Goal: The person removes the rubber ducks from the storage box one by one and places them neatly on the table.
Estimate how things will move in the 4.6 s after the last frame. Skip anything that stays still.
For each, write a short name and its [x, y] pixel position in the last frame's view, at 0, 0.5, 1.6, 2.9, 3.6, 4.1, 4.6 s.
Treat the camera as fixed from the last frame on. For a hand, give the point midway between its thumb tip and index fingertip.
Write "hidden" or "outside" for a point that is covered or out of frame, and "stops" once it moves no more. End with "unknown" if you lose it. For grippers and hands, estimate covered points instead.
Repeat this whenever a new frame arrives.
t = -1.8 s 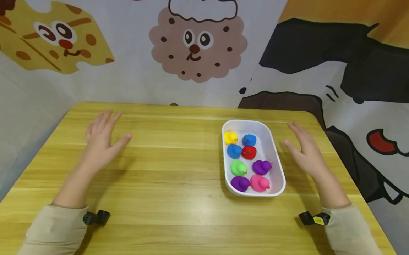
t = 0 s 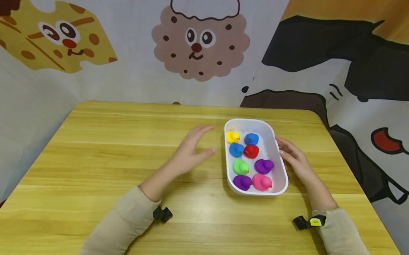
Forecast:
green rubber duck: [241, 166] [241, 166] [241, 166] [243, 167] [245, 163] [245, 155] [237, 146]
left hand: [217, 138] [235, 145] [250, 163] [249, 169] [251, 165] [251, 157] [244, 146]

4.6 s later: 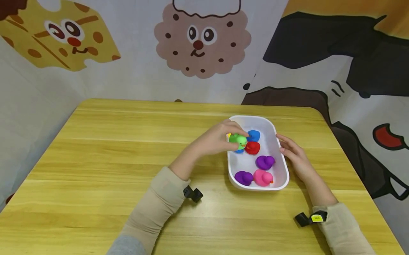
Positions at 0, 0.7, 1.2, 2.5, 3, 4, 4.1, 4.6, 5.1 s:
green rubber duck: [238, 142] [223, 129] [216, 127] [208, 132] [208, 135] stops
left hand: [245, 142] [228, 128] [220, 125] [211, 131] [210, 133] [212, 130] [213, 128] [231, 131] [250, 149]

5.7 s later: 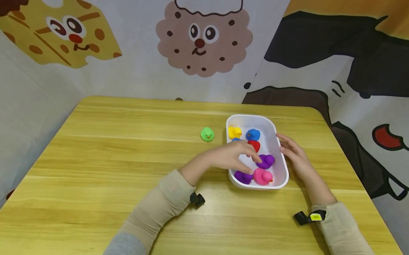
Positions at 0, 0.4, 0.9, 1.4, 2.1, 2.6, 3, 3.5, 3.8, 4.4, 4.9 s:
purple rubber duck: [243, 177] [243, 177] [243, 177] [245, 176] [247, 172] [247, 165] [244, 156] [236, 146] [229, 139] [216, 131] [202, 128]
left hand: [258, 169] [256, 173] [253, 181] [252, 180] [254, 173] [254, 167] [251, 158] [242, 147] [234, 139] [220, 131] [206, 129]

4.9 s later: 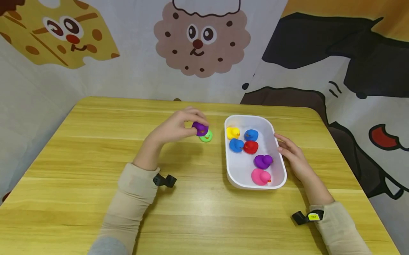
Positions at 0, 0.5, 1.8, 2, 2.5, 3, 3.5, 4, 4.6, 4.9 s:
purple rubber duck: [200, 128] [192, 126] [191, 132] stops
left hand: [204, 129] [195, 126] [193, 131] [193, 132] [192, 134] [192, 134] [197, 127] [213, 129] [239, 143] [249, 152]

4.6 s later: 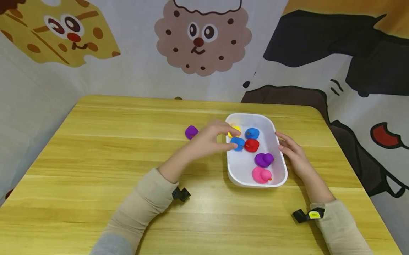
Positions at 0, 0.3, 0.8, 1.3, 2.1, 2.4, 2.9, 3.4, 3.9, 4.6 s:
pink rubber duck: [261, 175] [261, 175] [261, 175] [261, 175] [265, 176] [265, 176] [265, 176] [266, 170] [267, 159] [258, 147]
left hand: [240, 142] [250, 151] [262, 164] [271, 170] [272, 177] [272, 178] [272, 178] [273, 171] [275, 163] [266, 149]

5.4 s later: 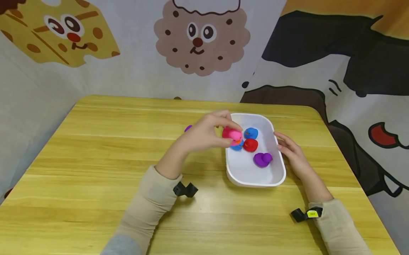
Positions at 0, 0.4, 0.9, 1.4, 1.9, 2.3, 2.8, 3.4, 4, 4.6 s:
pink rubber duck: [233, 136] [218, 132] [200, 129] [188, 127] [182, 125] [180, 125] [177, 127] [176, 131] stops
left hand: [239, 138] [223, 133] [203, 130] [192, 128] [184, 125] [182, 125] [181, 127] [179, 129] stops

